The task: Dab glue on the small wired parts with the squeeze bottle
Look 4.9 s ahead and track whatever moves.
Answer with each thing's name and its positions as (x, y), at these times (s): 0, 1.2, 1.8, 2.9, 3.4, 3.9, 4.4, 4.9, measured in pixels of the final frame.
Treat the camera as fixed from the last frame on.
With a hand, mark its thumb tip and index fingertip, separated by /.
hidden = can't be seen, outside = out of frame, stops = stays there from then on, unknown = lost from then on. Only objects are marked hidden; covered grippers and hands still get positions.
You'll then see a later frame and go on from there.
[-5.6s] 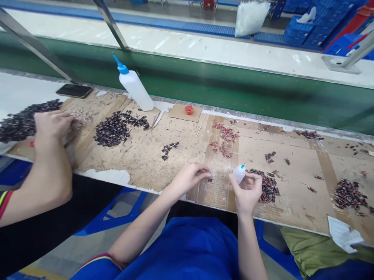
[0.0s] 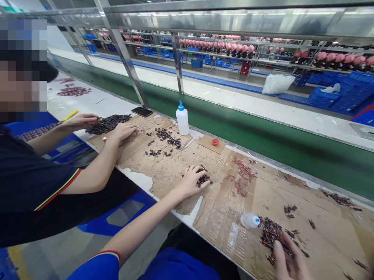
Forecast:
small squeeze glue bottle with blue tip: (250, 221) hidden (266, 236) (245, 228) (244, 229) (255, 225) (250, 219) (249, 218)
left hand: (208, 182)/(208, 178) (218, 180)/(218, 182) (225, 220)/(228, 217) (221, 218)/(225, 210) (221, 217)/(224, 211) (223, 214)/(226, 212) (231, 193)/(230, 197) (225, 216)/(227, 218)

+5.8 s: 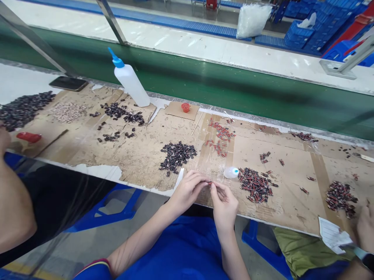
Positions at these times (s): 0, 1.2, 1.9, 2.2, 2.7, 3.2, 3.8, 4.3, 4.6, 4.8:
small squeeze glue bottle with blue tip: (231, 172) (231, 172) (242, 183) (238, 184) (229, 184) (230, 184) (232, 184) (232, 174) (231, 174) (230, 171)
left hand: (207, 182)/(211, 183) (186, 159)/(190, 159) (202, 175)/(206, 179) (203, 181)/(205, 179) (203, 180)/(205, 178) (203, 180)/(206, 178) (202, 180)/(206, 179) (203, 145)/(204, 146) (205, 144)/(209, 147) (209, 153)/(212, 156)
right hand: (212, 186)/(210, 184) (238, 181)/(249, 176) (237, 183)/(240, 179) (236, 181)/(234, 181) (224, 180)/(225, 186) (226, 179)/(226, 184) (229, 179)/(228, 182) (224, 175)/(241, 178) (221, 172)/(236, 171) (221, 176)/(242, 173)

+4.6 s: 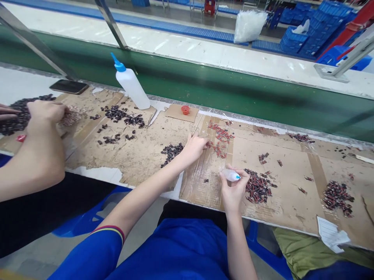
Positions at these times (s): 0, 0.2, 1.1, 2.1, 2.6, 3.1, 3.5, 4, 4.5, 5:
small squeeze glue bottle with blue tip: (230, 175) (230, 172) (229, 173) (229, 173) (229, 173) (229, 173) (229, 176) (237, 189) (233, 186) (231, 184)
small black part: (206, 180) (206, 180) (206, 181) (213, 185) (213, 188) hidden hidden hidden hidden hidden
tiny red wired piece: (210, 145) (212, 151) (214, 183) (213, 184) (213, 188) hidden hidden hidden hidden hidden
left hand: (204, 146)/(208, 149) (208, 154)/(211, 157) (203, 180)/(206, 180) (211, 186)/(213, 186) (211, 189)/(213, 189) (193, 162)/(197, 164) (194, 159)/(196, 163) (209, 180)/(210, 183) (206, 181)/(208, 178) (206, 180)/(208, 179)
right hand: (221, 173)/(235, 172) (221, 177)/(241, 174) (217, 184)/(213, 182) (214, 188)/(211, 184) (216, 190)/(211, 185) (243, 185)/(250, 178) (223, 175)/(230, 172) (245, 185)/(233, 180) (230, 181)/(228, 182) (228, 180)/(226, 186)

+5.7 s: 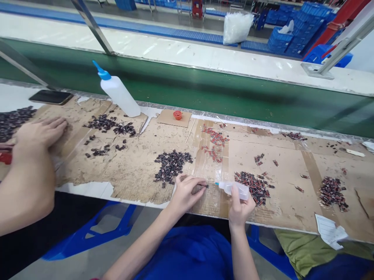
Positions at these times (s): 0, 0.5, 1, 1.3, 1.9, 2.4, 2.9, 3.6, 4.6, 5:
small squeeze glue bottle with blue tip: (235, 189) (221, 181) stops
small black part: (207, 186) (208, 188) (208, 188) (207, 188) (206, 187) (211, 192) (213, 196) (213, 198) (240, 188) hidden
tiny red wired piece: hidden hidden (207, 152) (212, 193) (213, 189) (212, 193) (214, 195) (214, 198) (241, 189) hidden
left hand: (203, 188)/(206, 184) (202, 148)/(203, 149) (201, 154)/(206, 157) (207, 193)/(210, 197) (202, 188)/(204, 186) (206, 193)/(208, 193) (212, 197)/(210, 195) (212, 200)/(210, 196) (198, 188)/(197, 180) (178, 171)/(183, 174)
right hand: (231, 186)/(231, 187) (214, 181)/(230, 183) (220, 196)/(229, 194) (215, 196)/(211, 193) (216, 195)/(212, 190) (215, 195)/(212, 193) (216, 197)/(214, 196) (216, 201)/(213, 195) (240, 193)/(238, 189) (217, 184)/(224, 175)

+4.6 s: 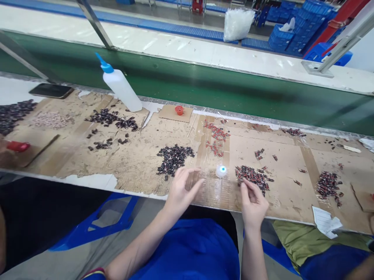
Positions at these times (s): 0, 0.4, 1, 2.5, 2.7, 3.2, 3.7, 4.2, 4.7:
small squeeze glue bottle with blue tip: (221, 171) (221, 171) (233, 181) (231, 177) (232, 178) (230, 177) (239, 178) (229, 170) (227, 164)
left hand: (200, 179)/(200, 172) (180, 164)/(185, 167) (204, 177)/(208, 178) (205, 175)/(210, 173) (205, 175)/(209, 173) (205, 174)/(209, 173) (205, 175)/(208, 173) (208, 149)/(211, 151) (209, 154)/(212, 157)
right hand: (241, 184)/(239, 181) (218, 176)/(225, 168) (233, 182)/(233, 179) (227, 173)/(225, 176) (229, 173)/(227, 176) (228, 172)/(225, 177) (235, 175)/(235, 175) (220, 168)/(234, 166) (221, 175)/(234, 170)

